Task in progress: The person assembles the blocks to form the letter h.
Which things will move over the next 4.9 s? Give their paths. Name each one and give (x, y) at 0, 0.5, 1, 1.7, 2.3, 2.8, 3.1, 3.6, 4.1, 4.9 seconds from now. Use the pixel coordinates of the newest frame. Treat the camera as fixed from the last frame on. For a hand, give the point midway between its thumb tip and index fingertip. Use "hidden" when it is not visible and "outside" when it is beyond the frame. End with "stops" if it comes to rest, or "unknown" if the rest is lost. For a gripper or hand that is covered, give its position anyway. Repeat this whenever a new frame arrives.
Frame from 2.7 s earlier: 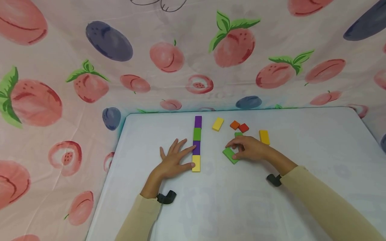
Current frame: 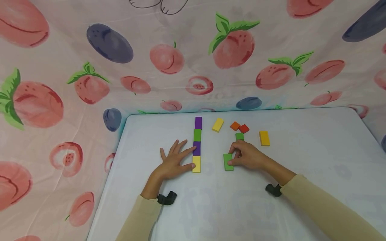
right hand: (230, 159) (230, 158) (231, 160) (231, 161) (231, 161) (230, 160) (231, 156) (244, 141) (261, 133) (264, 136)

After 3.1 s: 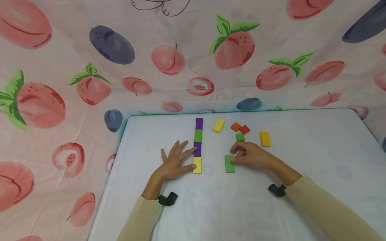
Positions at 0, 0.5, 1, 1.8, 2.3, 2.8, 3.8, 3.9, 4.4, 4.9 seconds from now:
golden-yellow rectangular block: (265, 139) (265, 139) (265, 139) (265, 139) (265, 139) (266, 140) (247, 140) (245, 140) (235, 141) (231, 143)
right hand: (232, 157) (245, 141) (262, 133) (265, 137) (265, 138) (265, 137) (248, 136) (246, 136) (236, 137) (232, 139)

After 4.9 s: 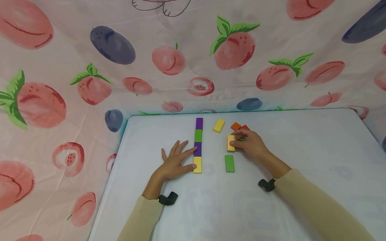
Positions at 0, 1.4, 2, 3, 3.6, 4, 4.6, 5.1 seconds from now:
right hand: (232, 139) (229, 142) (229, 145) stops

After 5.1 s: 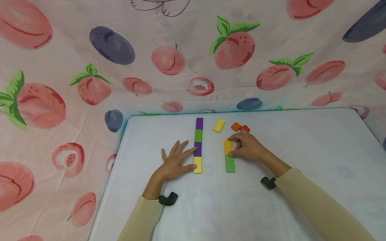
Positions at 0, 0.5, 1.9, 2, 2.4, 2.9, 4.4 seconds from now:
right hand: (229, 148) (229, 147) (227, 126) (226, 125) (221, 123) stops

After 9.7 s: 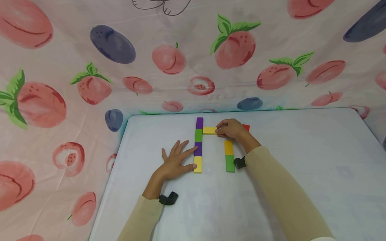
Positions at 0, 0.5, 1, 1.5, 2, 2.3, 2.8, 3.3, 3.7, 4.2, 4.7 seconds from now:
small green square block: hidden (240, 139) (240, 139) (240, 137) (241, 137) (241, 138) (239, 137) (229, 132) (224, 132) stops
right hand: (217, 129) (220, 123) (238, 126) (243, 136) (243, 137) (244, 139) (240, 136) (231, 131) (226, 131) stops

